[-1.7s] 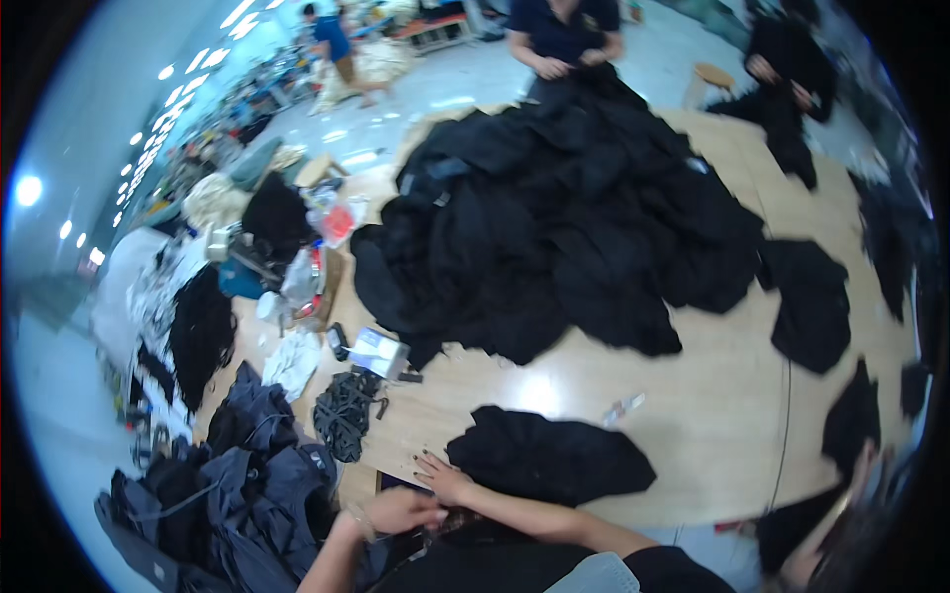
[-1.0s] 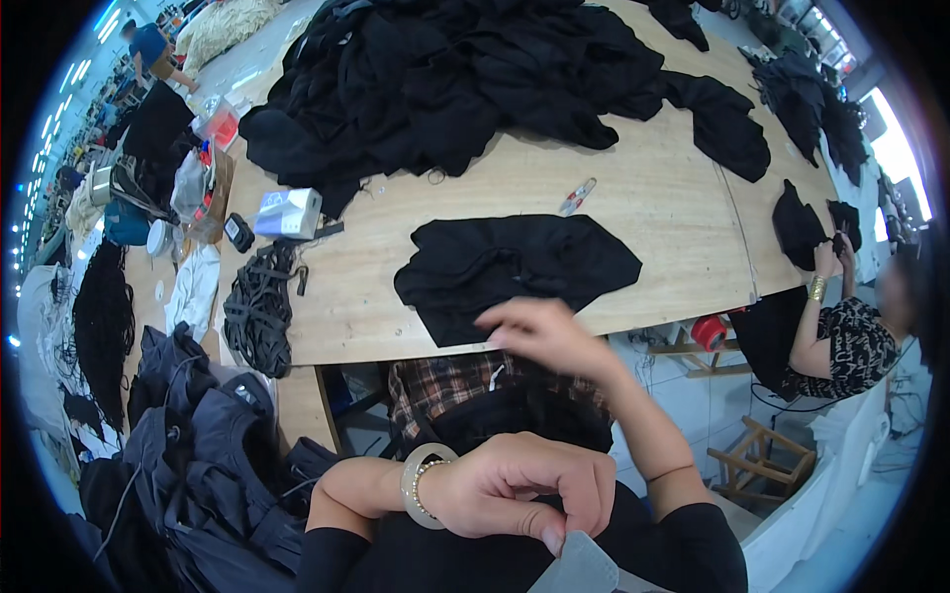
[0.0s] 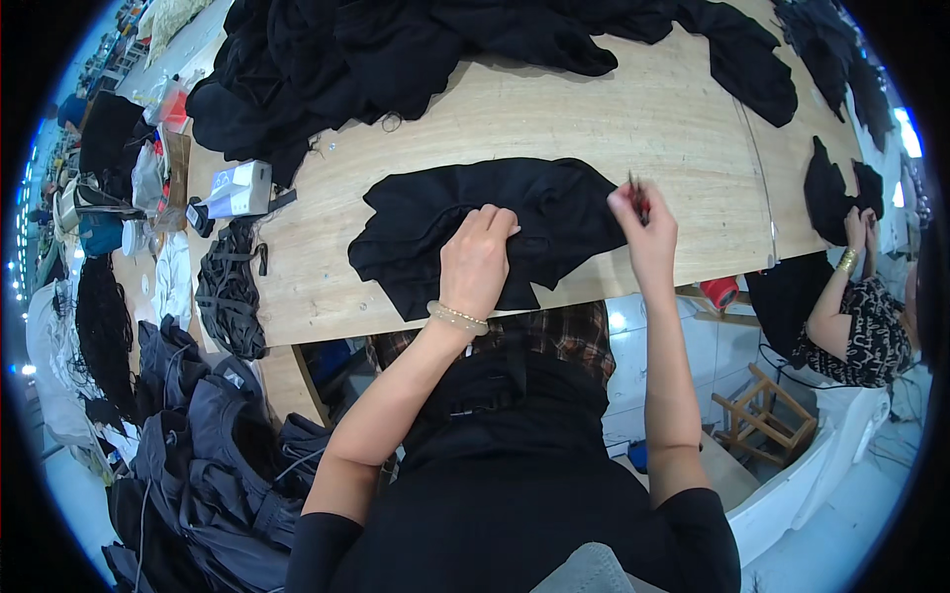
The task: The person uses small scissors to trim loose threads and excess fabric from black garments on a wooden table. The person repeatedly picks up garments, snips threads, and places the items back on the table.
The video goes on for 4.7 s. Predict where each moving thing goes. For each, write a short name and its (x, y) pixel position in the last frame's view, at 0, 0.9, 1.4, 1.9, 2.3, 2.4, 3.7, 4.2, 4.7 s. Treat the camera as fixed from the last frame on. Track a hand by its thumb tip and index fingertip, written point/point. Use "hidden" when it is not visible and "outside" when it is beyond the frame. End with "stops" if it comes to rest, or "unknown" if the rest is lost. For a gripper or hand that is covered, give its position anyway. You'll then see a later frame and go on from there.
black shorts: (487, 230) (473, 235) (481, 232) (476, 232) (480, 233) (479, 233) (468, 224) stops
red-handled thread snips: (638, 199) (497, 209) (478, 175) (473, 167) (474, 169) (471, 169) (442, 248) (426, 254) (428, 255)
left hand: (509, 227)/(509, 223) (393, 256)/(391, 239) (399, 213)/(395, 191) (384, 208)/(381, 200) (412, 260)/(410, 234) (409, 261)/(403, 236) (389, 241)/(390, 243) stops
right hand: (617, 195)/(622, 196) (479, 230)/(491, 187) (457, 184)/(466, 175) (459, 178)/(466, 173) (457, 178)/(466, 174) (455, 179)/(464, 174) (440, 263)/(464, 243) (422, 264)/(451, 251) (422, 263)/(449, 251)

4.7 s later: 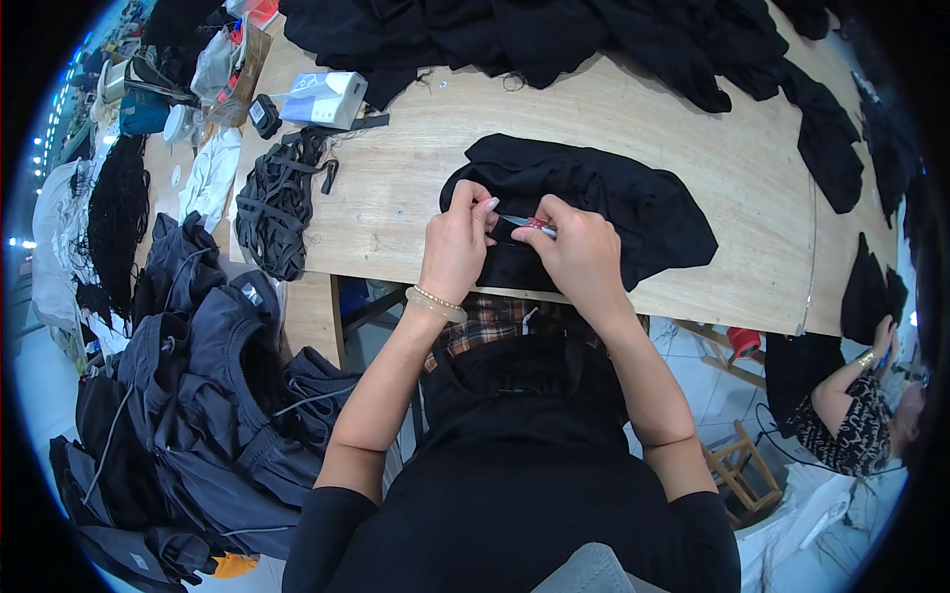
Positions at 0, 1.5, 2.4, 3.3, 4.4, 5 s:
red-handled thread snips: (533, 224) (528, 229) (537, 227) (563, 236) (554, 227) (535, 222)
right hand: (518, 230)/(547, 227) (518, 236)/(543, 234) (525, 233)/(549, 231) (554, 241)/(574, 240) (543, 232)/(567, 228) (528, 227)/(553, 227)

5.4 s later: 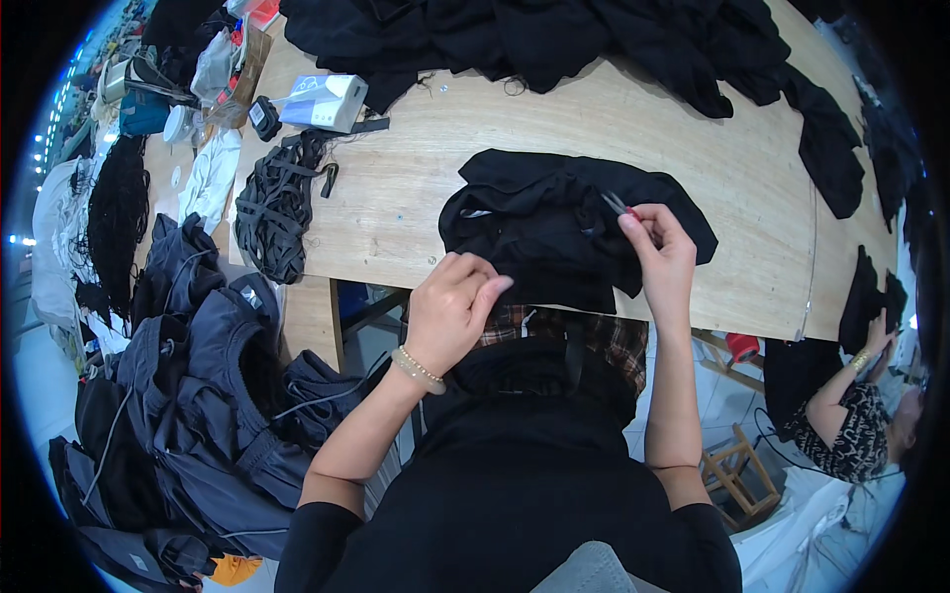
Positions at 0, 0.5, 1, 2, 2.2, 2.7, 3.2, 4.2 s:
red-handled thread snips: (623, 209) (589, 217) (561, 231) (585, 292) (612, 288) (563, 206) (581, 183) (681, 235)
left hand: (495, 274)/(487, 278) (496, 212)/(490, 217) (491, 222)/(482, 222) (422, 271)/(412, 272) (466, 268)/(451, 243) (516, 232)/(508, 219) (497, 215)/(497, 216) (430, 208)/(434, 207)
right hand: (622, 217)/(629, 218) (588, 226)/(597, 225) (552, 236)/(573, 232) (572, 307)/(596, 308) (611, 290)/(603, 288) (540, 212)/(526, 189) (551, 191)/(538, 164) (659, 228)/(657, 240)

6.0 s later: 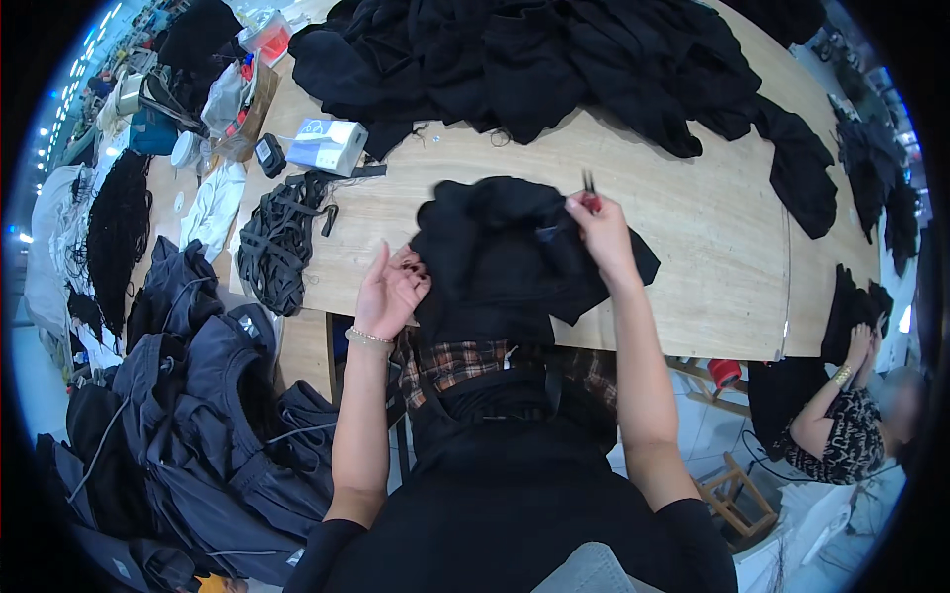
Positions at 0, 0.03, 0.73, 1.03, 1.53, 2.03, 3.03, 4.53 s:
black shorts: (512, 259) (518, 256) (543, 251) (541, 254) (537, 244) (540, 246) (539, 253) (518, 259)
red-handled thread snips: (589, 194) (595, 192) (641, 237) (612, 251) (627, 239) (609, 228) (625, 233) (644, 246)
left hand: (386, 245)/(415, 237) (393, 246)/(421, 237) (497, 217)/(490, 217) (497, 212)/(503, 217) (464, 191)/(490, 183) (461, 212)/(479, 196) (477, 188)/(492, 187) (347, 282)/(353, 277)
right hand: (565, 201)/(564, 209) (571, 201)/(570, 210) (625, 231)/(622, 246) (606, 244)/(598, 263) (636, 212)/(618, 232) (610, 204)/(602, 211) (595, 218)/(599, 200) (620, 245)/(609, 250)

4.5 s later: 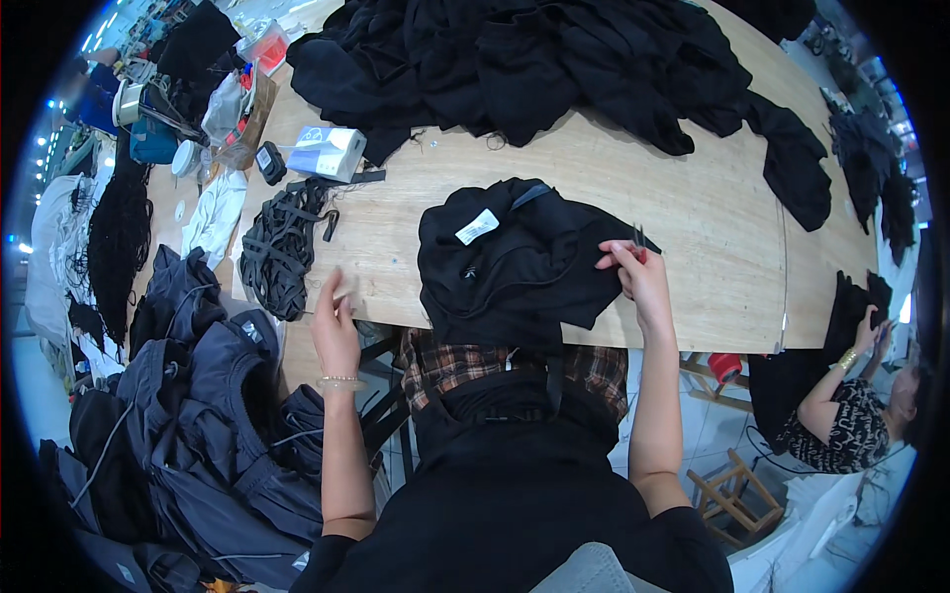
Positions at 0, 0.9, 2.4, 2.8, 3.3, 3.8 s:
black shorts: (517, 259) (513, 267) (530, 223) (524, 123) (470, 176) (515, 218)
red-handled thread snips: (640, 243) (583, 236) (734, 143) (794, 119) (633, 19) (716, 233)
left hand: (348, 285)/(354, 281) (436, 250)/(460, 250) (332, 147)/(343, 117) (252, 142)/(282, 84) (311, 329)/(354, 237) (456, 353)/(457, 333)
right hand: (617, 242)/(606, 248) (570, 227)/(569, 244) (711, 160)/(727, 153) (789, 128)/(793, 113) (609, 33)/(591, 18) (694, 231)/(687, 226)

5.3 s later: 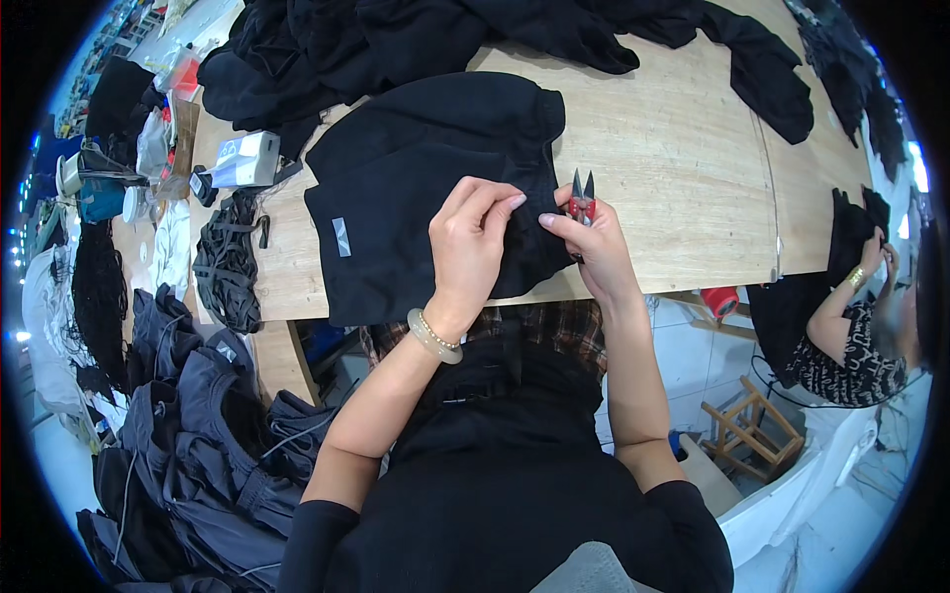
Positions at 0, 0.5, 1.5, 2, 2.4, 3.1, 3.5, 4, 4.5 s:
red-handled thread snips: (582, 202) (590, 202) (634, 193) (549, 193) (537, 172) (479, 233) (478, 240) (457, 248) (513, 173)
left hand: (512, 198)/(511, 191) (504, 190)/(505, 195) (415, 180)/(431, 193) (437, 260)/(440, 247) (446, 255)/(442, 252) (437, 254)/(437, 253) (438, 254)/(437, 254) (435, 251)/(436, 253) (349, 265)/(346, 267)
right hand: (544, 218)/(553, 203) (576, 201)/(585, 196) (610, 194)/(620, 192) (548, 179)/(538, 175) (537, 184)/(534, 177) (479, 241)/(487, 228) (477, 247)/(485, 234) (461, 254)/(468, 243) (508, 191)/(512, 202)

